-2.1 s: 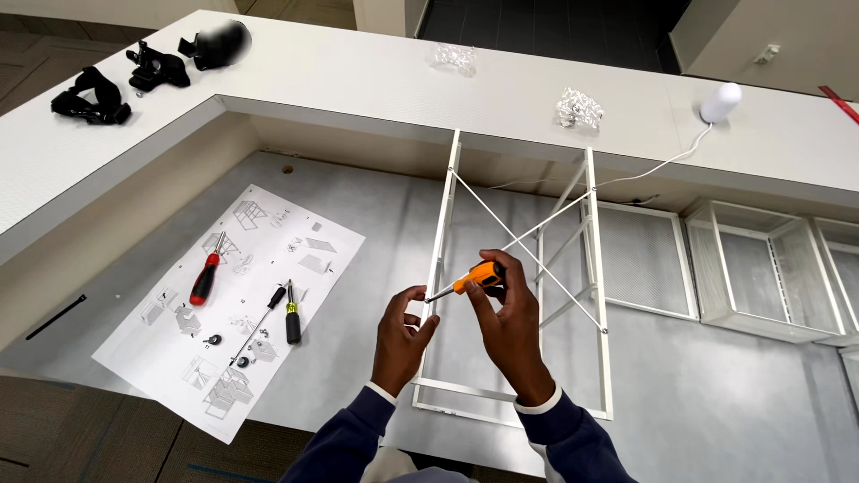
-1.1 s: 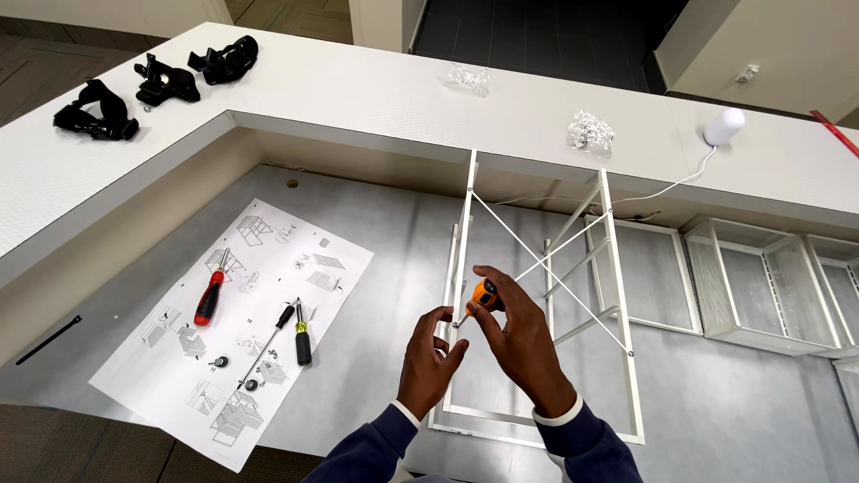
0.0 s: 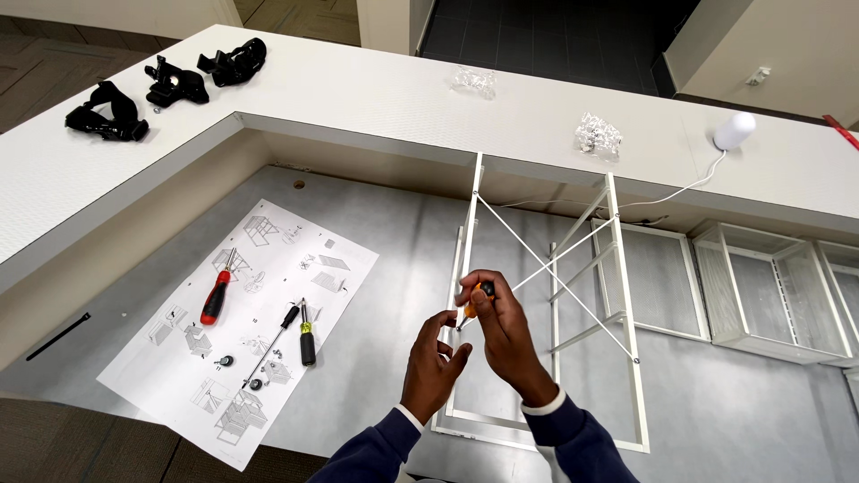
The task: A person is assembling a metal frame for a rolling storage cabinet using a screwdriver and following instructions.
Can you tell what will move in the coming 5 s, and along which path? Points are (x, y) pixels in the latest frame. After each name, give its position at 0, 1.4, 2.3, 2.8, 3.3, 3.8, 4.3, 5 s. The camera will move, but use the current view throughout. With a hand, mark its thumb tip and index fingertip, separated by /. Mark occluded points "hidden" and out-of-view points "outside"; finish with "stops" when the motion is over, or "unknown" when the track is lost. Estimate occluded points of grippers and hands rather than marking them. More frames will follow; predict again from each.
left hand: (467, 347)/(457, 316) (463, 347)/(457, 317) (462, 344)/(455, 316) (464, 344)/(455, 318) (464, 342)/(456, 318) (465, 344)/(455, 316) (465, 344)/(455, 319) (459, 330)/(464, 321)
right hand: (478, 290)/(463, 286) (473, 265)/(459, 290) (475, 282)/(483, 278) (491, 278)/(466, 275) (478, 271)/(470, 285) (498, 255)/(469, 276) (493, 256)/(470, 279) (500, 259)/(471, 271)

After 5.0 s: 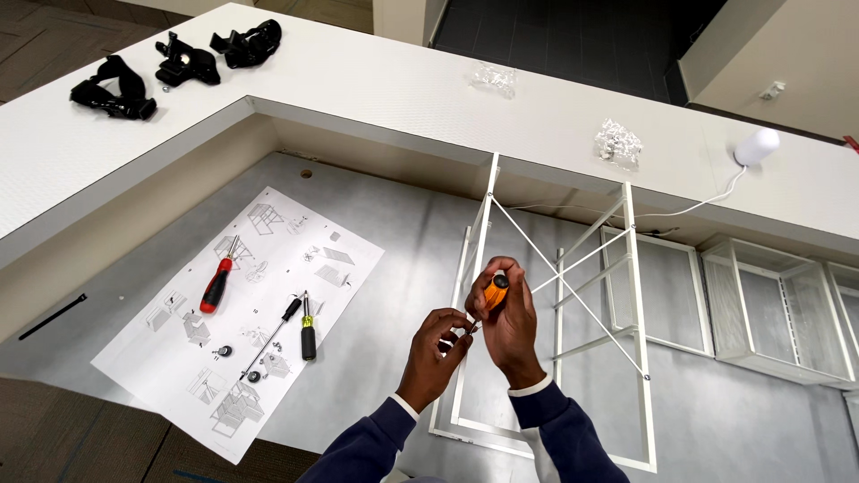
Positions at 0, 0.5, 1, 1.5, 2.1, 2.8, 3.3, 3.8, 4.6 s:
orange and black screwdriver: (494, 293) (493, 297) (519, 304) (506, 307) (481, 312) (492, 299) (485, 297) stops
left hand: (468, 336)/(475, 326) (475, 326)/(479, 325) (486, 333)/(483, 330) (487, 342)/(481, 332) (501, 298)/(513, 306) (493, 301)/(497, 287) (503, 316)/(490, 290) (511, 323)/(498, 298) (501, 322)/(504, 298)
right hand: (519, 267)/(488, 277) (515, 271)/(475, 296) (501, 293)/(519, 286) (507, 302)/(515, 293) (514, 306)/(492, 290) (483, 317)/(489, 284) (466, 324)/(483, 291) (471, 319)/(487, 300) (479, 322)/(483, 291)

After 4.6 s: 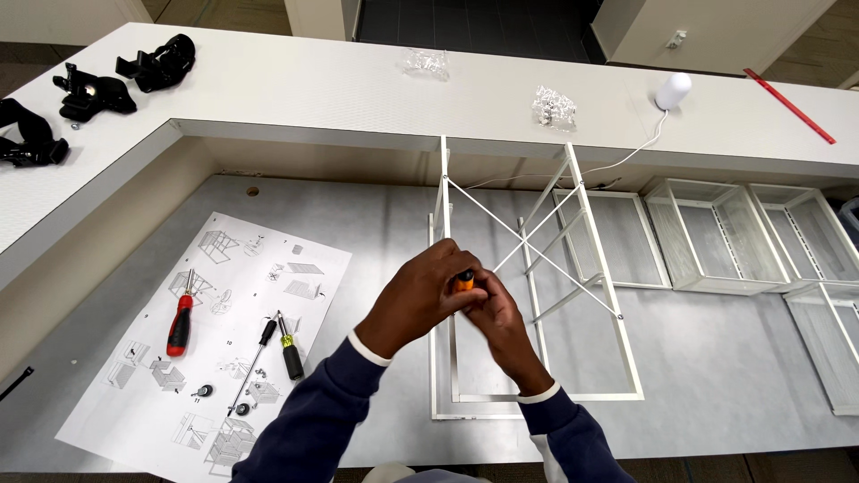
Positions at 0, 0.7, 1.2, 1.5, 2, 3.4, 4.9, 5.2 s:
orange and black screwdriver: (463, 283) (476, 279) (508, 272) (503, 275) (495, 283) (667, 235) (606, 145) (609, 148)
left hand: (483, 296)/(481, 273) (451, 315)/(457, 306) (424, 316)/(421, 315) (314, 379)/(315, 380) (269, 396)/(270, 401) (414, 281)/(422, 282) (584, 186)/(576, 183) (606, 141)/(612, 129)
right hand: (462, 302)/(459, 271) (476, 289)/(468, 270) (511, 280)/(502, 261) (509, 281)/(497, 270) (500, 287)/(490, 279) (676, 235)/(676, 226) (606, 153)/(604, 141) (604, 151)/(600, 143)

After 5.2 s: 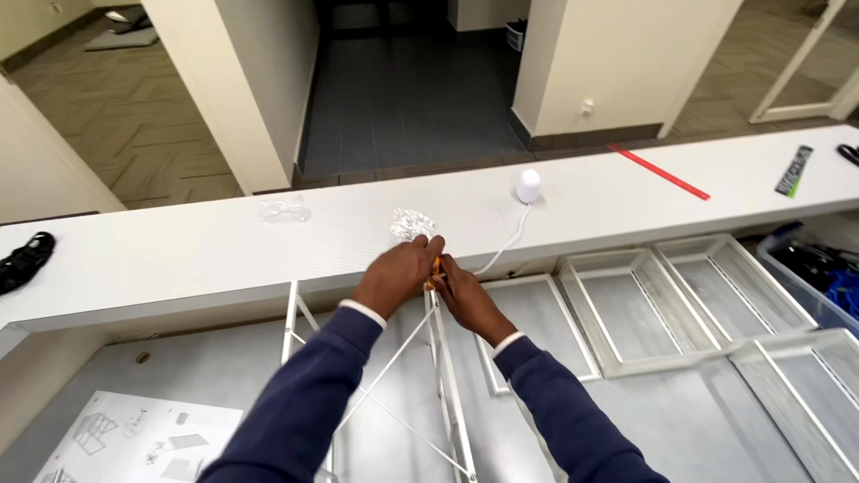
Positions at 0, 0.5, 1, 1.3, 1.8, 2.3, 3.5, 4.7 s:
left hand: (428, 265)/(434, 251) (447, 262)/(419, 258) (440, 259)/(425, 264) (447, 274)/(453, 251) (455, 258)/(438, 248) (457, 275)/(449, 259) (449, 268)/(449, 261) (454, 280)/(448, 261)
right hand: (430, 275)/(430, 265) (434, 281)/(432, 259) (424, 296)/(433, 266) (437, 272)/(432, 263) (432, 280)/(435, 270) (429, 287)/(428, 269) (436, 284)/(431, 284) (434, 285)/(434, 269)

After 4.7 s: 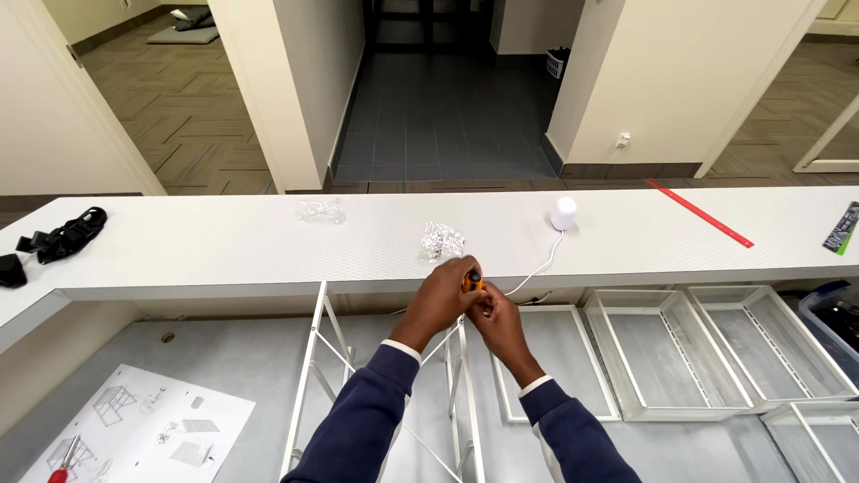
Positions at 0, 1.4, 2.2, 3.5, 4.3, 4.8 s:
orange and black screwdriver: (471, 283) (477, 285) (485, 279) (468, 436) outside outside
left hand: (485, 300)/(480, 280) (487, 293)/(486, 268) (466, 328)/(468, 323) outside outside outside
right hand: (462, 303)/(463, 286) (466, 299)/(470, 288) (474, 291)/(480, 274) (457, 450)/(457, 428) outside outside

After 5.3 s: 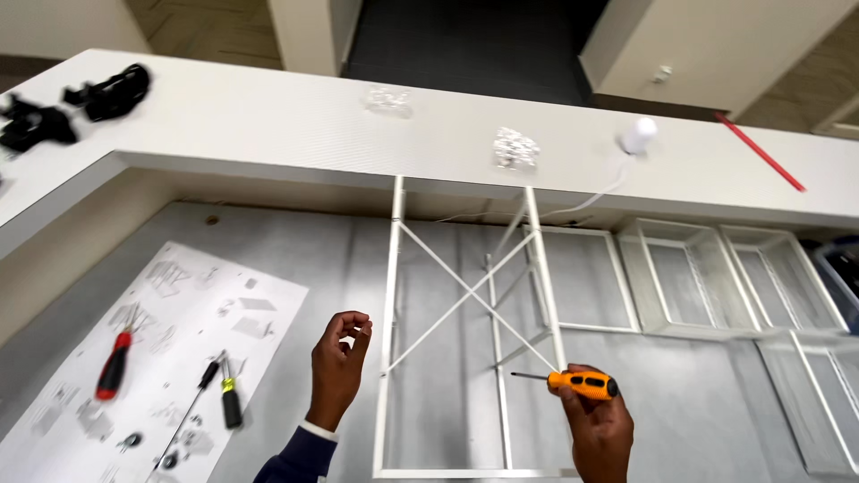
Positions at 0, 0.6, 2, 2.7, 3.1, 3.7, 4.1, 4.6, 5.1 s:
orange and black screwdriver: (578, 384) (624, 373) (590, 352) (601, 363) (599, 340) (590, 357) (596, 355) (605, 353) (611, 368)
left hand: (366, 326)/(367, 325) (498, 362)/(498, 361) (615, 359)/(588, 351) (610, 369)/(607, 376) (607, 360)/(612, 334) (573, 352)/(598, 374) (614, 350)/(575, 344) (622, 365)/(607, 355) (616, 387)/(655, 375)
right hand: (567, 389)/(572, 377) (613, 377)/(614, 368) (572, 366)/(580, 378) (580, 368)/(570, 366) (604, 352)/(589, 333) (578, 362)/(565, 361) (564, 359)/(569, 344) (578, 360)/(579, 369) (596, 369)/(586, 342)

